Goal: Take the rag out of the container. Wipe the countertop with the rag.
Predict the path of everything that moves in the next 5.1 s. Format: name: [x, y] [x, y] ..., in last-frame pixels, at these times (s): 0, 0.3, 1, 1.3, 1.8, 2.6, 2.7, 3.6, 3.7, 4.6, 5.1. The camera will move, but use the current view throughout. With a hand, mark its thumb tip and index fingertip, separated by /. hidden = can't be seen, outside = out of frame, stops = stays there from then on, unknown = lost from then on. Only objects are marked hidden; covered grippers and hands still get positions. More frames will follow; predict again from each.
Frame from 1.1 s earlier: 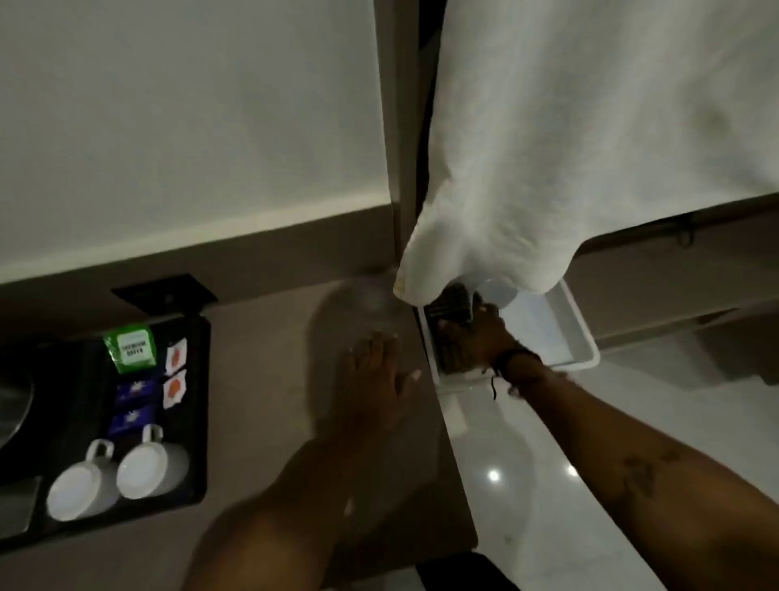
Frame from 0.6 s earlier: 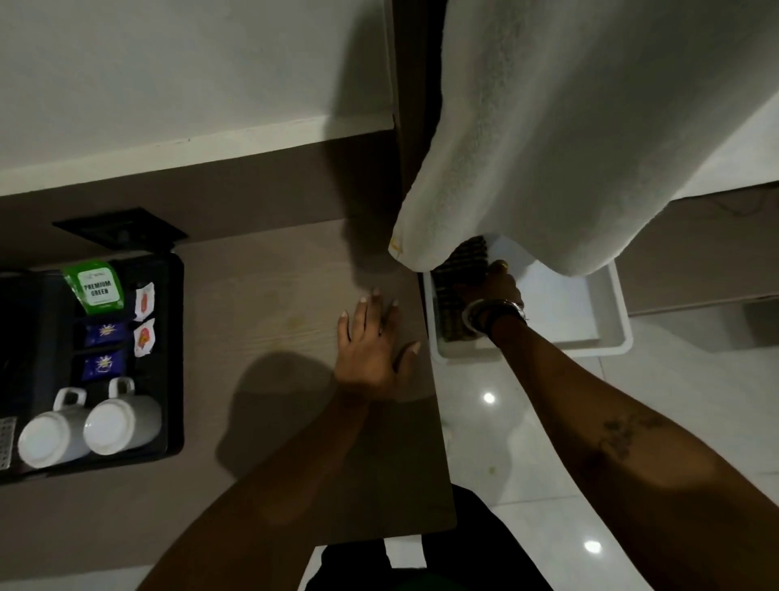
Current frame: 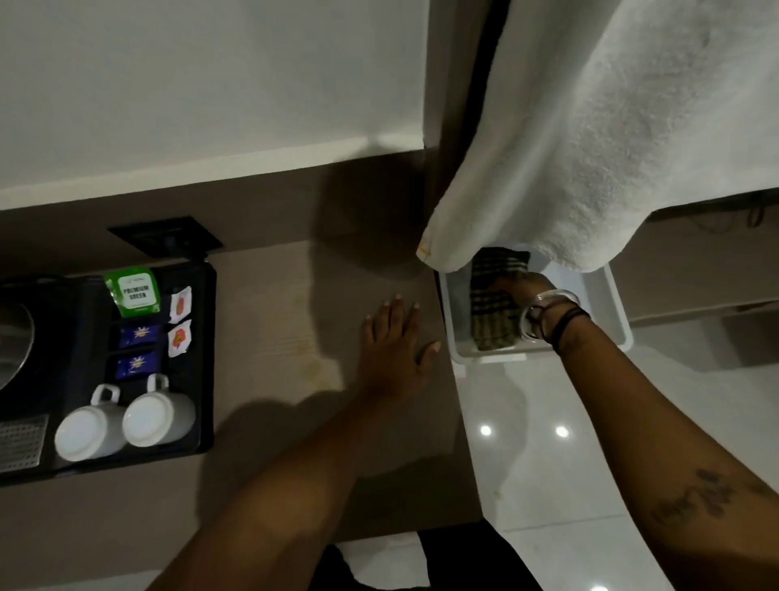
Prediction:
dark checkered rag: [494, 297] [436, 343] [335, 424] [377, 429] [319, 432] [378, 359] [368, 309] [259, 334] [298, 408] [398, 387] [396, 428]
left hand: [432, 348]/[415, 312] [370, 439]/[375, 393] [236, 524]/[263, 485] [238, 526]/[264, 487] [240, 523]/[265, 486] [243, 519]/[268, 481] [243, 519]/[267, 482] [241, 522]/[265, 485] [243, 523]/[265, 484] [209, 533]/[241, 498] [194, 543]/[229, 503]
right hand: [489, 287]/[492, 288] [419, 374]/[451, 340] [294, 458]/[332, 400] [340, 429]/[390, 390] [287, 457]/[306, 401] [327, 348]/[369, 314] [309, 303]/[355, 274] [240, 378]/[248, 343] [272, 442]/[271, 404] [347, 376]/[382, 347] [354, 404]/[396, 376]

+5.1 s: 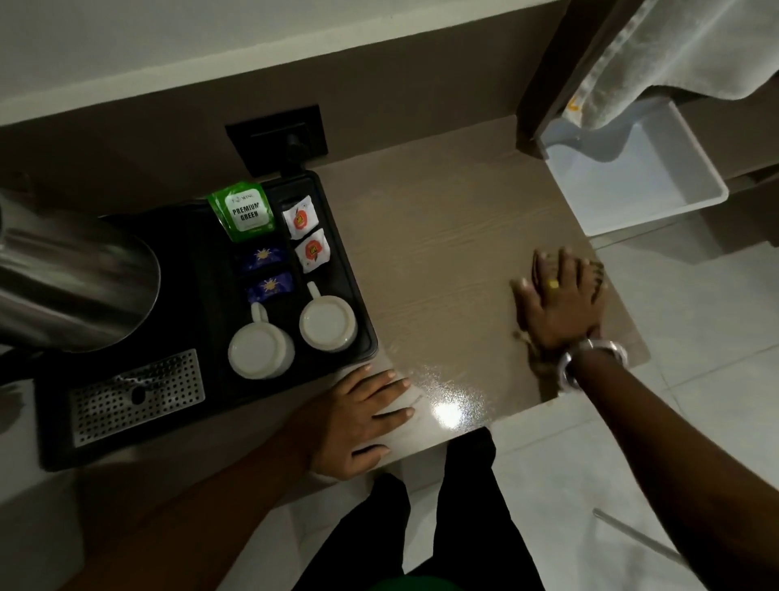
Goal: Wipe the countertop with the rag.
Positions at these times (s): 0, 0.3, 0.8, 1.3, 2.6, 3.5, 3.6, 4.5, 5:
dark checkered rag: [562, 292] [432, 330] [463, 308] [519, 237] [506, 178] [415, 297] [399, 232] [563, 274] [481, 360]
right hand: [519, 278]/[540, 252] [415, 358]/[414, 321] [422, 328]/[431, 291] [460, 243]/[473, 216] [476, 172]/[487, 155] [398, 312]/[383, 287] [384, 251]/[371, 230] [520, 272]/[530, 244] [453, 401]/[447, 356]

